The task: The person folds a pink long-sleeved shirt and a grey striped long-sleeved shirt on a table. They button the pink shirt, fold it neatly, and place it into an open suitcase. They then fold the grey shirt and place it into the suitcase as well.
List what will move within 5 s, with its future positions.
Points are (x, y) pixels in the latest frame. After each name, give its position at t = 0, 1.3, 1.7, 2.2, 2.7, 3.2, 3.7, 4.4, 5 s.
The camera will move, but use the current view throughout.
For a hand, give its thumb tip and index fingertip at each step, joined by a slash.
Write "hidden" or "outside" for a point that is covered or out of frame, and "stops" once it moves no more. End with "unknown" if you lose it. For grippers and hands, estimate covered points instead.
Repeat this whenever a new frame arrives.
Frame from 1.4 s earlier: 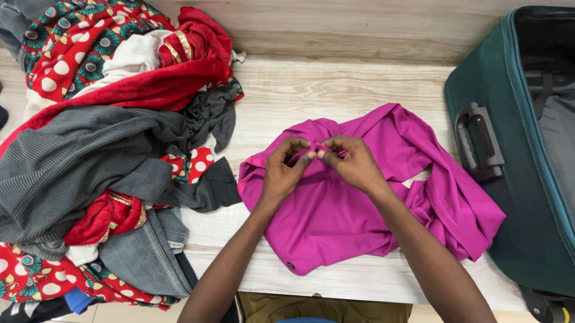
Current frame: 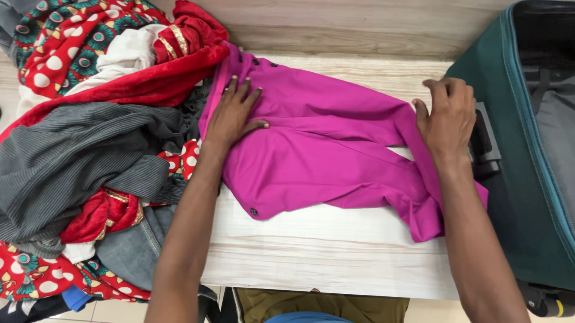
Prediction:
magenta garment with black buttons: (328, 148) (342, 131) (347, 128) (342, 129) (343, 139) (330, 152) (300, 164) (304, 156) (289, 148)
left hand: (271, 126)/(262, 89) (271, 126)/(268, 116) (299, 150)/(297, 135) (269, 137)/(276, 130) (244, 174)/(247, 172) (271, 171)/(260, 135) (282, 131)/(282, 115) (263, 138)/(245, 112) (213, 141)/(219, 118)
right hand: (417, 101)/(425, 88) (396, 145)/(399, 127) (382, 141)/(384, 122) (360, 153)/(363, 130) (337, 202)/(323, 175) (397, 141)/(412, 123) (345, 182)/(328, 155) (435, 129)/(440, 109) (406, 160)/(413, 141)

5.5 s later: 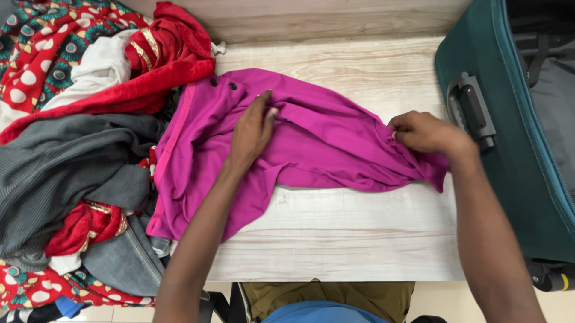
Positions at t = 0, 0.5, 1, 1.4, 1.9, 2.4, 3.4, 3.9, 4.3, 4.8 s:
magenta garment with black buttons: (279, 144) (282, 141) (278, 145) (282, 143) (287, 144) (285, 148) (299, 147) (295, 141) (292, 142) (295, 150)
left hand: (274, 111)/(266, 92) (277, 132)/(259, 97) (241, 133)/(241, 108) (284, 107)/(282, 87) (285, 101)/(281, 99) (267, 200)/(260, 178) (299, 159)/(297, 132) (273, 70)/(273, 45) (261, 63)/(257, 52) (220, 116)/(229, 99)
right hand: (404, 135)/(390, 127) (395, 143)/(417, 123) (425, 86)/(434, 69) (376, 145)/(383, 107) (377, 173)/(385, 150) (398, 110)/(404, 104) (391, 167)/(414, 164) (395, 98)/(415, 83) (410, 99)/(418, 78) (435, 136)/(435, 125)

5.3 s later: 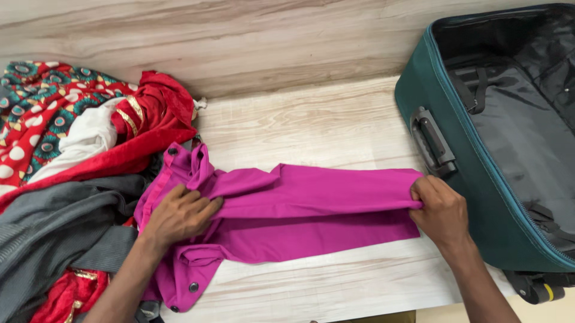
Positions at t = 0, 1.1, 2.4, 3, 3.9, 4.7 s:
magenta garment with black buttons: (274, 211) (273, 208) (280, 203) (276, 177) (281, 151) (285, 161)
left hand: (208, 215)/(219, 199) (234, 249)/(239, 215) (245, 205)/(247, 195) (229, 121)/(224, 106) (163, 98)/(151, 60) (228, 180)/(216, 160)
right hand: (417, 196)/(418, 195) (370, 194)/(372, 155) (334, 192)/(333, 153) (354, 153)/(364, 121) (353, 142)/(367, 113) (357, 178)/(367, 141)

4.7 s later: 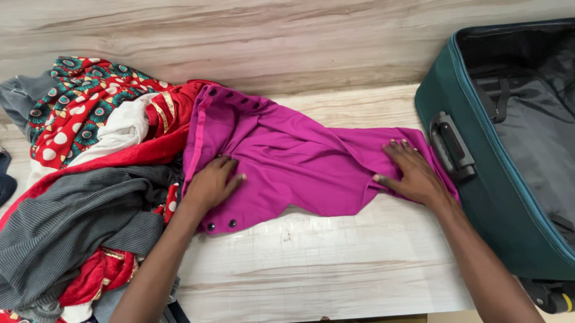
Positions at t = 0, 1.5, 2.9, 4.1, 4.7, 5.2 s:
magenta garment with black buttons: (301, 161) (294, 176) (290, 188) (281, 195) (289, 187) (262, 194)
left hand: (244, 177)/(233, 157) (175, 220)/(184, 193) (195, 228)/(193, 193) (258, 195)/(238, 164) (367, 151)/(372, 137) (272, 161)/(312, 141)
right hand: (373, 182)/(385, 146) (424, 158)/(423, 144) (390, 208)/(411, 167) (416, 183)/(425, 174) (459, 135)/(468, 113) (382, 135)/(383, 108)

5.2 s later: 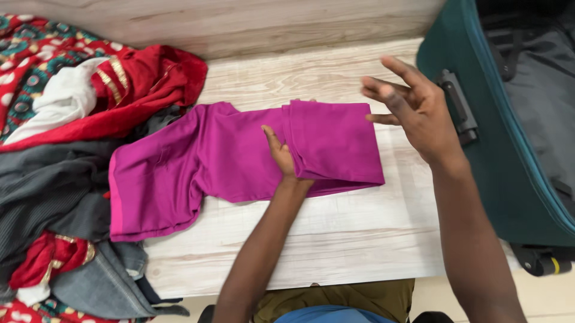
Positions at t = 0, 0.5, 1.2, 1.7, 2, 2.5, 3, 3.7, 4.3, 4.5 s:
magenta garment with black buttons: (252, 161) (256, 161) (284, 161) (280, 162) (269, 161) (265, 165) (315, 157) (358, 132) (320, 146) (315, 147)
left hand: (261, 127)/(304, 105) (305, 129)/(308, 127) (340, 117)/(348, 102) (357, 126)/(353, 115) (305, 149)/(290, 135) (280, 154)/(257, 124) (281, 142)/(252, 116) (329, 100)/(346, 83) (285, 145)/(282, 132) (277, 140)/(273, 130)
right hand: (378, 94)/(381, 63) (366, 146)/(379, 145) (422, 103)/(434, 91) (405, 97)/(400, 91) (371, 147)/(383, 137) (336, 150)/(345, 139) (393, 139)/(407, 128) (422, 82)/(443, 48) (348, 94)/(342, 69) (333, 141)/(337, 107)

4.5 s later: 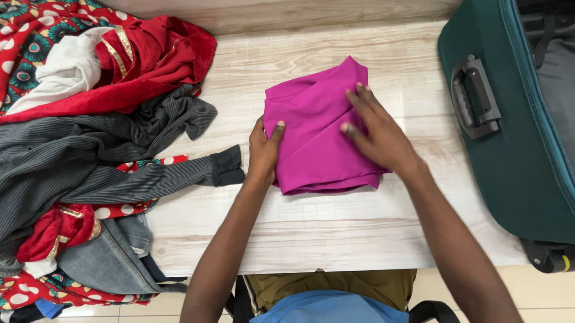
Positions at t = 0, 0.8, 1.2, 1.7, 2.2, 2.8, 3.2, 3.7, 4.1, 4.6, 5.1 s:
magenta garment with black buttons: (322, 133) (320, 133) (319, 136) (318, 139) (319, 136) (385, 31) (352, 126) (353, 126) (355, 121) (351, 127) (346, 126)
left hand: (282, 124)/(278, 114) (295, 86)/(277, 92) (283, 121)/(246, 109) (272, 146)/(255, 122) (329, 160)/(308, 125) (308, 109)/(319, 88) (304, 125)/(291, 116) (307, 119)/(277, 95) (321, 120)/(296, 93) (365, 147)/(329, 98) (348, 158)/(312, 101)
right hand: (342, 127)/(349, 92) (369, 181)/(363, 175) (385, 148)/(389, 136) (341, 172)/(374, 125) (346, 137)/(357, 126) (402, 65)/(412, 21) (363, 122)/(359, 100) (388, 104)/(409, 77) (386, 102)/(403, 98) (392, 102)/(411, 73) (337, 129)/(334, 85)

